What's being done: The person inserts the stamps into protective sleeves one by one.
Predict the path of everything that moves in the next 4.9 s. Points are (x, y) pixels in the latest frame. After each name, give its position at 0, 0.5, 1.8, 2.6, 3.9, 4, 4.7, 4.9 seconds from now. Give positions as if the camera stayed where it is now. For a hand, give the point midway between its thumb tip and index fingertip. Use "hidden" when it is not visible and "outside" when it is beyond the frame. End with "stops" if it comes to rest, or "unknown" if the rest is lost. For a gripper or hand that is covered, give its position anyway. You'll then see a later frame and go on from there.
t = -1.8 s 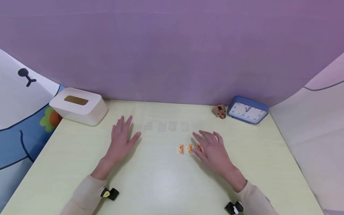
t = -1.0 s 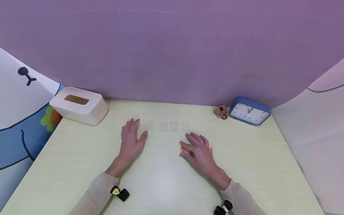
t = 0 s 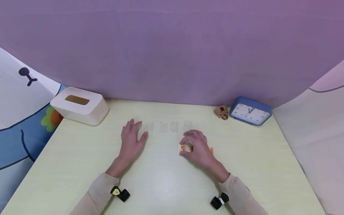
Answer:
clear plastic sleeve: (150, 127) (150, 127) (151, 126) (170, 144) (174, 146) stops
left hand: (143, 128) (144, 129) (148, 127) (166, 142) (170, 147) (171, 147) (173, 146) (174, 147)

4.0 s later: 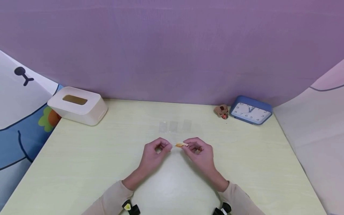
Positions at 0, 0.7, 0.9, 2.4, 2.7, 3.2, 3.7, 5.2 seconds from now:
orange and white stamp: (181, 145) (179, 147) (180, 146) (175, 144) (175, 144) (173, 147) stops

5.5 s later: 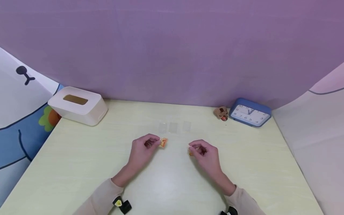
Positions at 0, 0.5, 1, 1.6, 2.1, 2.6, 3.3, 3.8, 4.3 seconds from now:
orange and white stamp: (163, 143) (150, 132) (149, 129) stops
orange and white stamp: (191, 152) (191, 152) (191, 152) (190, 151) (190, 150) (190, 150) (189, 148) (190, 144) (190, 143)
clear plastic sleeve: (163, 143) (150, 132) (149, 129) stops
left hand: (160, 142) (147, 132) (145, 129) (144, 128) (144, 127) (145, 126) (148, 126) (157, 126) (161, 128)

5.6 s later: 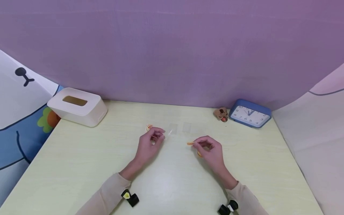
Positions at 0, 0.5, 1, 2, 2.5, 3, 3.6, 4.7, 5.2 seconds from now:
orange and white stamp: (190, 143) (189, 143) (187, 144) (184, 146) (184, 146) (182, 147) (180, 147) (179, 145) (177, 147)
clear plastic sleeve: (168, 134) (175, 141) (178, 144) (178, 147) (177, 146) stops
left hand: (163, 135) (169, 142) (172, 146) (173, 147) (177, 147) (177, 149) (176, 147) (175, 145) (177, 147)
right hand: (193, 143) (193, 144) (191, 145) (186, 147) (186, 146) (183, 147) (183, 146) (185, 147) (183, 150)

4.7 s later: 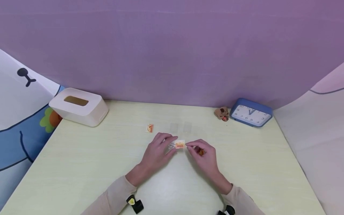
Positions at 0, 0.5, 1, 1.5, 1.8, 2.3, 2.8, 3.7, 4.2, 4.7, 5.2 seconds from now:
orange and white stamp: (180, 144) (178, 146) (177, 147) (176, 146) (176, 146) (179, 147) (181, 150) (166, 138) (162, 132) (162, 128) (162, 127)
clear plastic sleeve: (175, 145) (176, 146) (176, 147) (176, 146) (176, 146) (179, 147) (181, 150) (166, 138) (162, 132) (162, 128) (162, 127)
left hand: (176, 144) (178, 146) (178, 146) (178, 146) (178, 145) (180, 147) (179, 148) (163, 136) (158, 132) (158, 128) (159, 128)
right hand: (186, 147) (184, 149) (183, 149) (184, 149) (187, 146) (183, 149) (184, 147) (196, 147) (201, 147) stops

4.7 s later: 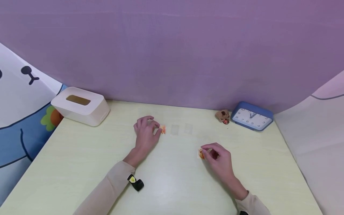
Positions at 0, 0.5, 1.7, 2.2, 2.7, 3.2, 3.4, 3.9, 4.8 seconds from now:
orange and white stamp: (202, 153) (202, 153) (201, 153) (200, 156) (198, 154) (197, 154) (197, 154) (197, 153) (194, 152)
clear plastic sleeve: (175, 130) (175, 130) (175, 130) (175, 130) (175, 130) (175, 130) (175, 132) (178, 140) (179, 151)
left hand: (159, 129) (160, 129) (164, 128) (169, 129) (173, 129) (173, 131) (173, 134) (174, 140) (175, 151)

